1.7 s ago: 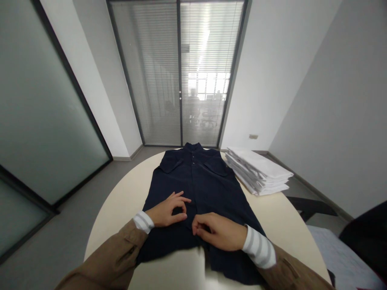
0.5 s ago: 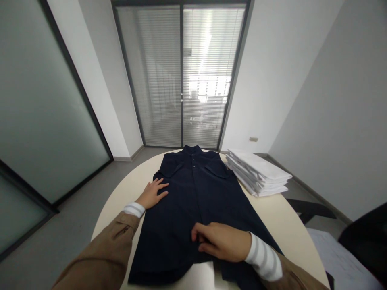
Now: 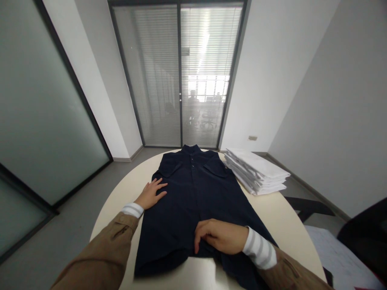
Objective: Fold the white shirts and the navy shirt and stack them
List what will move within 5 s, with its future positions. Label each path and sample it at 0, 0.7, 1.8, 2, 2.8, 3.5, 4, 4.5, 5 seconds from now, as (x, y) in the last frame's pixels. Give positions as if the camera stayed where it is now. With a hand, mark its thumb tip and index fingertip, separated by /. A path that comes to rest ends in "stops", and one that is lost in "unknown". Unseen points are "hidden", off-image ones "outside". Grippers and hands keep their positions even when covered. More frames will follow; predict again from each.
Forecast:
left hand: (166, 192)/(167, 184) (166, 192)/(167, 184) (166, 192)/(167, 184) (166, 192)/(167, 184) (166, 192)/(166, 182) (157, 186)/(158, 180) (158, 175)/(153, 173) (162, 172)/(162, 168) (181, 173)/(181, 168)
right hand: (205, 239)/(194, 252) (205, 251)/(190, 244) (207, 263)/(205, 263) outside/(207, 289) (225, 266)/(206, 211) (197, 264)/(182, 214) outside/(178, 234) (186, 233)/(179, 207) unknown

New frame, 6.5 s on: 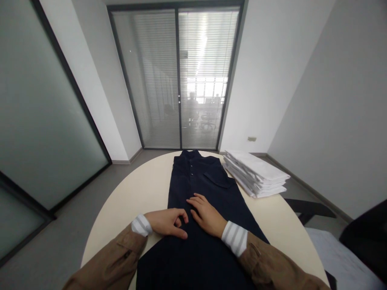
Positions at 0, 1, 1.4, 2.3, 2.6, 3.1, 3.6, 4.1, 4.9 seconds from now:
left hand: (187, 241)/(186, 225) (178, 204)/(182, 200) (184, 212)/(188, 198) (178, 202)/(184, 196) (178, 202)/(183, 197) (182, 209)/(186, 196) (182, 207)/(186, 195) (183, 210)/(188, 195) (192, 236)/(198, 210)
right hand: (192, 211)/(186, 202) (183, 224)/(185, 205) (189, 215)/(189, 200) (160, 278)/(158, 266) (169, 289)/(167, 281) outside (187, 234)/(196, 236) (184, 255)/(179, 250) (231, 198)/(230, 190)

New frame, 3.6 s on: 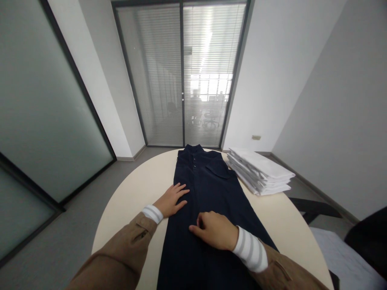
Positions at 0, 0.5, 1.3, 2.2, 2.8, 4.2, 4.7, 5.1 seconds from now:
navy shirt: (206, 204) (206, 204) (208, 205) (206, 205) (205, 203) (195, 205) stops
left hand: (186, 202)/(190, 191) (187, 204)/(192, 191) (196, 229)/(202, 205) (194, 224)/(201, 207) (195, 233)/(203, 210) (193, 215)/(197, 203) (191, 213)/(200, 210) (201, 245)/(206, 245)
right hand: (191, 227)/(200, 229) (189, 246)/(184, 242) (234, 195)/(234, 187) (235, 184)/(235, 182) (232, 178)/(229, 174) (196, 198)/(198, 181) (206, 210)/(205, 207) (209, 199)/(205, 195)

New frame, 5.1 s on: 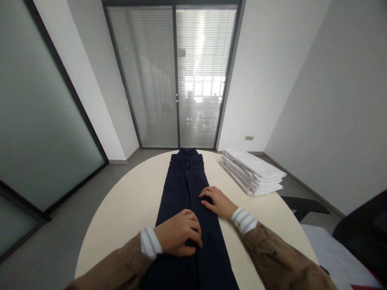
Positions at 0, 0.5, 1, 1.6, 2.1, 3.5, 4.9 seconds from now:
left hand: (195, 252)/(201, 251) outside/(194, 289) outside/(189, 289) (195, 244)/(200, 213) (205, 252)/(203, 217) (173, 177)/(174, 172) (170, 167)/(172, 169)
right hand: (203, 202)/(200, 198) (205, 194)/(202, 187) (207, 186)/(203, 184) (193, 189)/(193, 179) (186, 193)/(185, 180) (201, 174)/(202, 168) (200, 178)/(203, 169)

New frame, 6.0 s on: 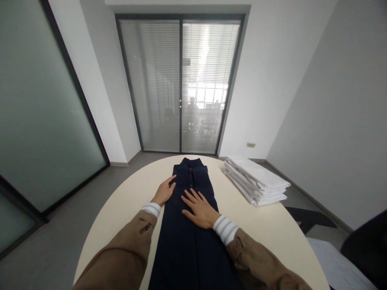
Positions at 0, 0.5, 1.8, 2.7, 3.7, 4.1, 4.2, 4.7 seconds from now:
navy shirt: (190, 217) (190, 220) (193, 225) (194, 232) (196, 244) (195, 244) (196, 239) (199, 229)
left hand: (176, 184)/(177, 175) (176, 186)/(176, 181) (184, 200)/(182, 195) (169, 208)/(177, 214) (174, 196)/(172, 202) (173, 197)/(170, 191) (176, 196)/(172, 186) (175, 194)/(171, 186)
right hand: (183, 212)/(181, 197) (190, 207)/(183, 198) (202, 187)/(200, 185) (216, 209)/(217, 214) (213, 200)/(216, 199) (211, 199)/(211, 199) (211, 193)/(211, 189) (210, 193)/(209, 184)

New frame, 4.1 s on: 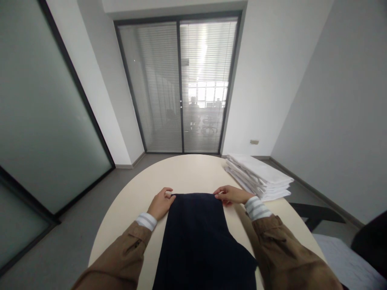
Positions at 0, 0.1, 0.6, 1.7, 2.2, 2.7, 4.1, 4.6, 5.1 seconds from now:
navy shirt: (200, 240) (200, 235) (203, 226) (203, 229) (203, 230) (203, 233) (204, 230) (204, 230) (203, 227)
right hand: (213, 197)/(214, 196) (214, 190)/(213, 187) (212, 191)/(211, 182) (214, 198)/(208, 191) (212, 197)/(206, 188) (211, 190)/(208, 183) (213, 192)/(210, 186) stops

